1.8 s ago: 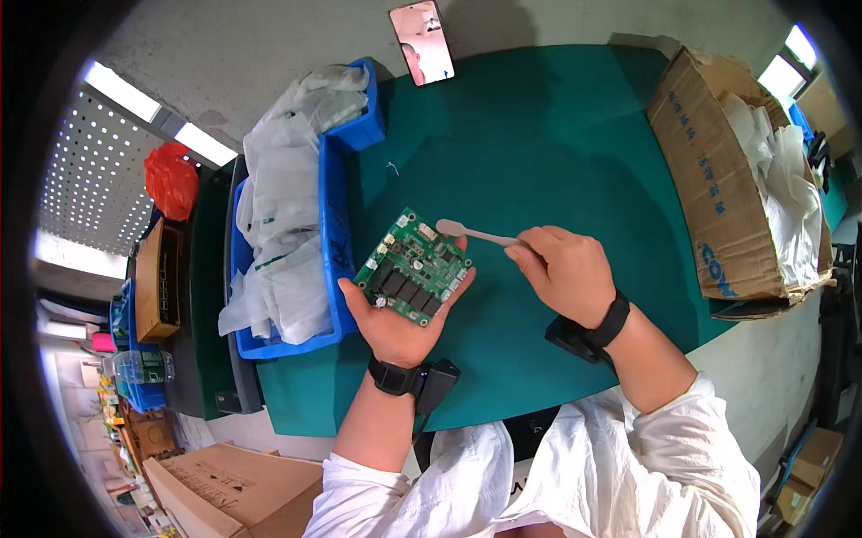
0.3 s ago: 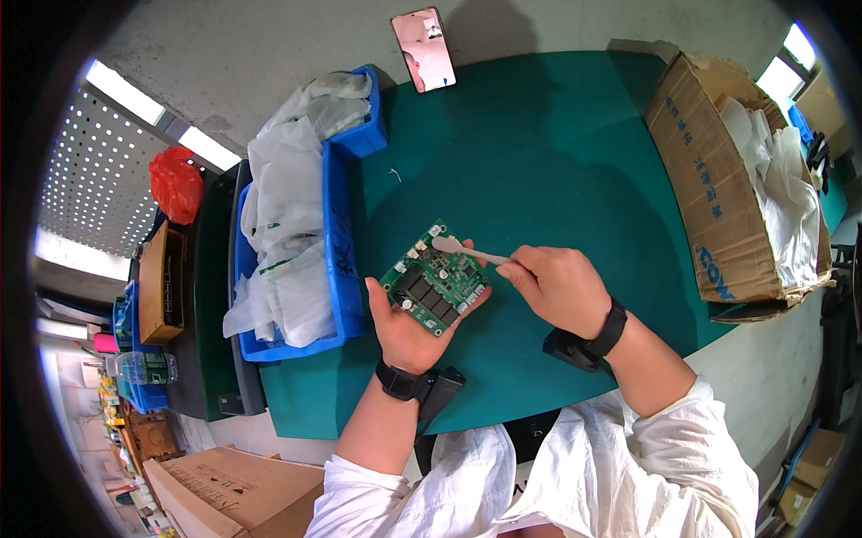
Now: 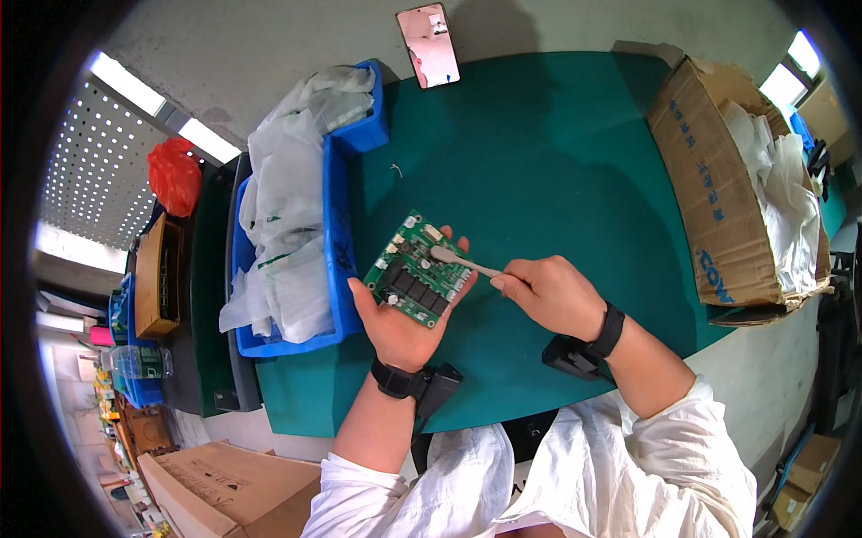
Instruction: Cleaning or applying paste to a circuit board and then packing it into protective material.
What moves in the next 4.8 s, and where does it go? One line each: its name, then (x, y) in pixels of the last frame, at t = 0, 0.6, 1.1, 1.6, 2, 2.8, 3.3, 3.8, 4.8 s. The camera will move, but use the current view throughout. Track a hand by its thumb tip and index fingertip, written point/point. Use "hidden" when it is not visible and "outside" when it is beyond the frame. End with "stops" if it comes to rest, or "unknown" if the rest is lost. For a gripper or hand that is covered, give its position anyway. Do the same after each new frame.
green circuit board: (419, 269) (421, 271) (417, 269) (413, 270) (409, 268) (408, 268) (400, 266) (407, 267) (418, 269)
gray toothbrush: (485, 270) (500, 235) (484, 262) (507, 233) (507, 234) (494, 257) (493, 268) (484, 293) (481, 296)
left hand: (345, 279)/(422, 225) (346, 282)/(422, 227) (334, 284)/(416, 224) (334, 279)/(412, 225) (331, 282)/(408, 223) (327, 279)/(404, 221) (322, 278)/(398, 220) (327, 279)/(404, 222) (341, 267)/(421, 224)
right hand: (497, 281)/(515, 290) (509, 255)/(527, 259) (500, 271)/(521, 274) (516, 248)/(535, 251) (516, 246)/(536, 251) (505, 265)/(523, 266) (507, 279)/(529, 277) (502, 297)/(522, 290) (500, 297)/(523, 286)

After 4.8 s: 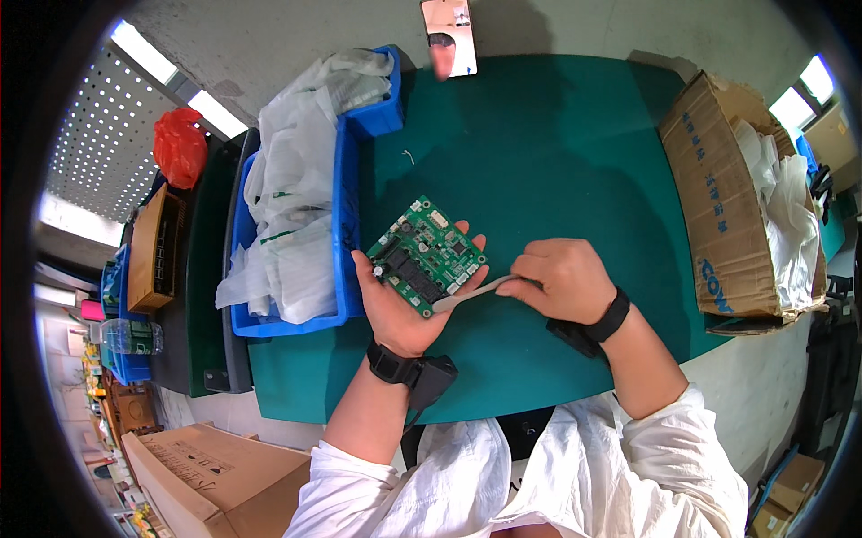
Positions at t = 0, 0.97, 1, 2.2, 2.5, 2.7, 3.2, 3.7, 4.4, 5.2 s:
green circuit board: (426, 257) (420, 257) (420, 255) (419, 254) (410, 253) (404, 253) (404, 251) (404, 250) stops
gray toothbrush: (486, 288) (504, 250) (496, 260) (464, 284) (463, 286) (474, 288) (489, 269) (490, 256) (474, 272) (496, 233)
left hand: (348, 248)/(432, 211) (342, 257)/(426, 210) (340, 261)/(424, 209) (340, 279)/(414, 206) unknown
right hand: (506, 290)/(529, 281) (521, 259)/(534, 263) (514, 269)/(526, 271) (490, 305)/(500, 302) (487, 306)/(492, 302) (499, 304)/(508, 303) (518, 282)/(522, 272) (518, 268)/(522, 260) (498, 285)/(504, 279) (517, 250)/(527, 246)

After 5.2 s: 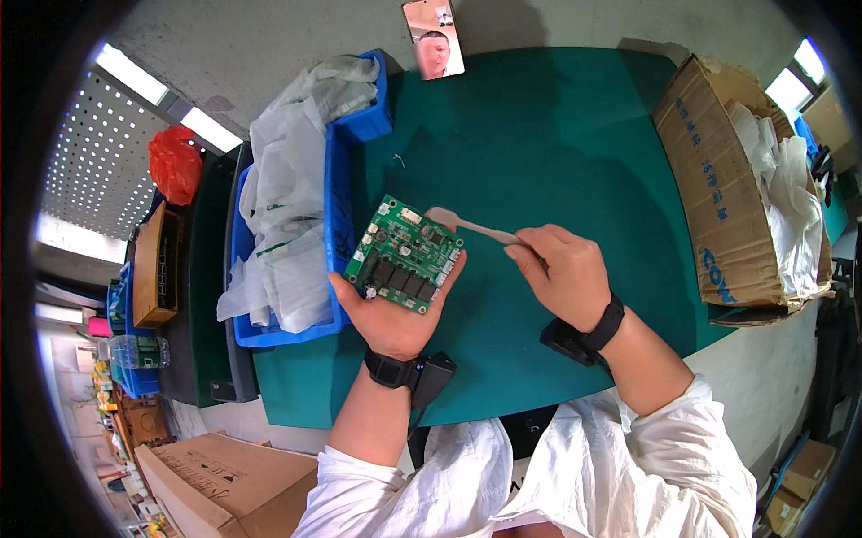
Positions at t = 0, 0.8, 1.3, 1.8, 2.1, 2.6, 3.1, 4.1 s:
green circuit board: (404, 254) (451, 278) (447, 276) (446, 274) (443, 272) (438, 267) (435, 267) (425, 259)
gray toothbrush: (489, 233) (507, 249) (500, 253) (499, 247) (505, 243) (504, 246) (525, 209) (492, 247)
left hand: (323, 275)/(395, 213) (379, 251)/(471, 239) (374, 250)/(466, 237) (376, 249)/(464, 234) (372, 248)/(459, 233) (367, 246)/(449, 226) (366, 249)/(444, 226) (350, 255)/(432, 216)
right hand: (510, 249)/(521, 244) (536, 242)/(552, 239) (525, 248)/(538, 244) (525, 240)/(537, 239) (531, 236)/(543, 232) (531, 235)/(542, 232) (545, 214)/(555, 215) (512, 249)/(528, 256)

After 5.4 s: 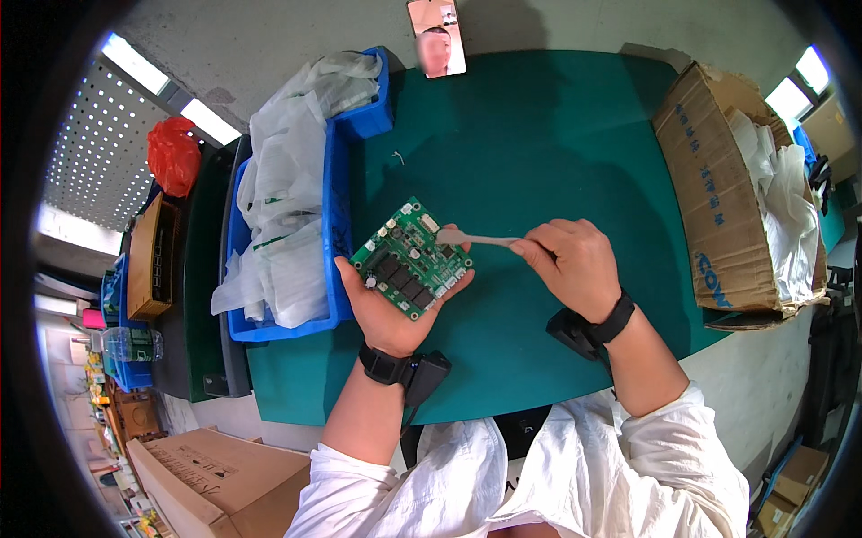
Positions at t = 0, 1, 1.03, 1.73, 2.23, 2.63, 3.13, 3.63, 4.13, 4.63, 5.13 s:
green circuit board: (412, 258) (411, 258) (411, 258) (411, 257) (411, 256) (412, 256) (414, 256) (412, 256) (413, 254) (404, 252) (396, 248)
gray toothbrush: (494, 241) (507, 225) (501, 230) (513, 224) (504, 234) (498, 250) (492, 261) (477, 265) (453, 284) (467, 289) (488, 253)
right hand: (513, 249)/(532, 251) (521, 237)/(542, 242) (517, 240)/(539, 244) (527, 230)/(544, 231) (526, 236)/(540, 235) (519, 247)/(534, 242) (518, 255)/(531, 249) (500, 266)/(510, 265) (477, 291)/(474, 310) (489, 294)/(497, 311) (516, 262)/(529, 262)

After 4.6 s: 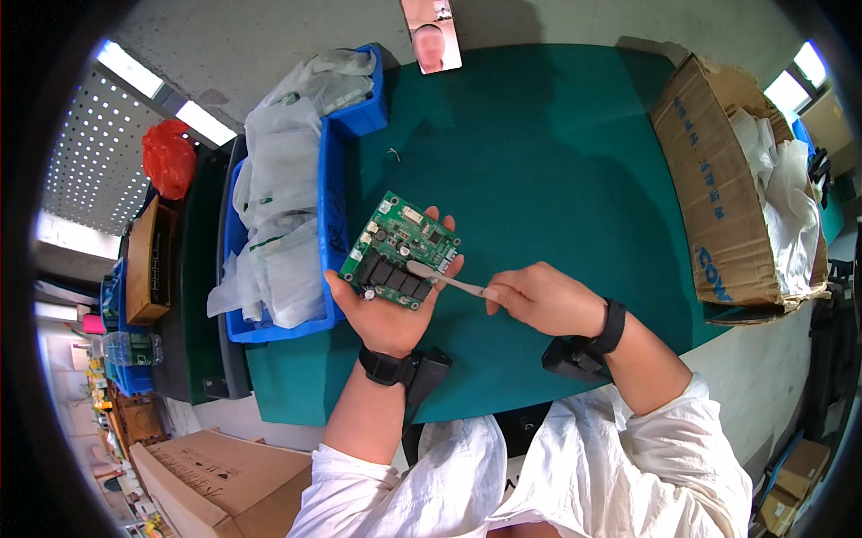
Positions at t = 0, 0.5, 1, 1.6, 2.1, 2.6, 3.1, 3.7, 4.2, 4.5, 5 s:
green circuit board: (400, 250) (392, 247) (400, 251) (405, 253) (422, 260) (441, 272) (431, 269) (413, 262) (420, 262) stops
gray toothbrush: (465, 286) (486, 250) (491, 249) (457, 300) (462, 276) (490, 246) (501, 222) (489, 248) (479, 249) (487, 236) (482, 236)
left hand: (313, 275)/(398, 207) (318, 255)/(391, 202) (327, 251)/(402, 207) (332, 257)/(404, 212) (348, 260)/(425, 217) (384, 273)/(451, 226) (354, 258)/(441, 222) (338, 252)/(419, 214) (342, 250)/(427, 216) (342, 256)/(428, 215) unknown
right hand: (487, 291)/(495, 308) (513, 258)/(527, 258) (511, 257)/(526, 253) (485, 293)/(504, 285) (488, 275)/(510, 268) (514, 246)/(528, 248) (519, 229)/(535, 237) (507, 252)/(528, 265) (506, 246)/(529, 251) stops

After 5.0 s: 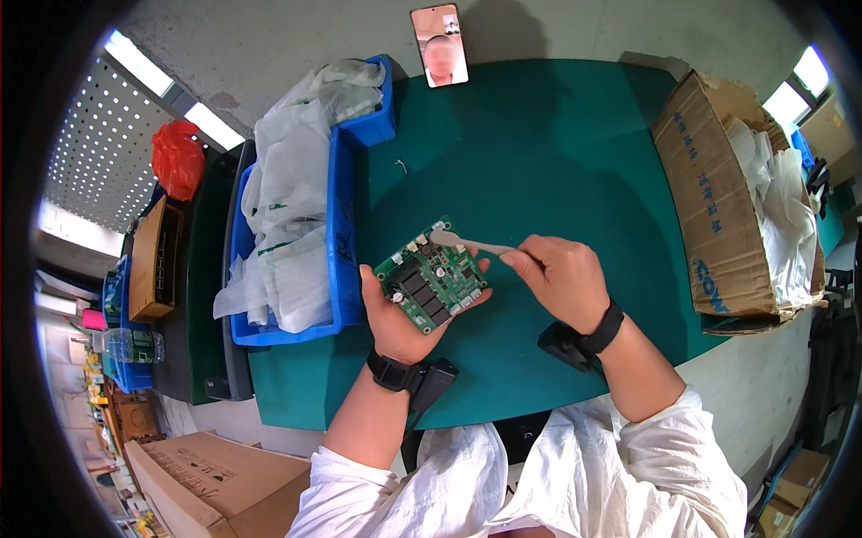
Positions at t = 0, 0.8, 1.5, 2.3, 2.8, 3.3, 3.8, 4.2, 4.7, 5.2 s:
green circuit board: (429, 274) (437, 277) (421, 270) (407, 263) (410, 263) (411, 263) (416, 267) stops
gray toothbrush: (486, 247) (488, 264) (466, 294) (500, 236) (484, 284) (486, 276) (479, 274) (492, 248) (488, 245) (505, 224)
right hand: (507, 256)/(529, 262) (506, 269)/(529, 272) (479, 295)/(505, 326) (516, 246)/(537, 255) (506, 283)/(527, 283) (506, 273)/(530, 273) (500, 272)/(523, 275) (511, 255)/(533, 260) (508, 255)/(527, 257) (520, 242)/(537, 246)

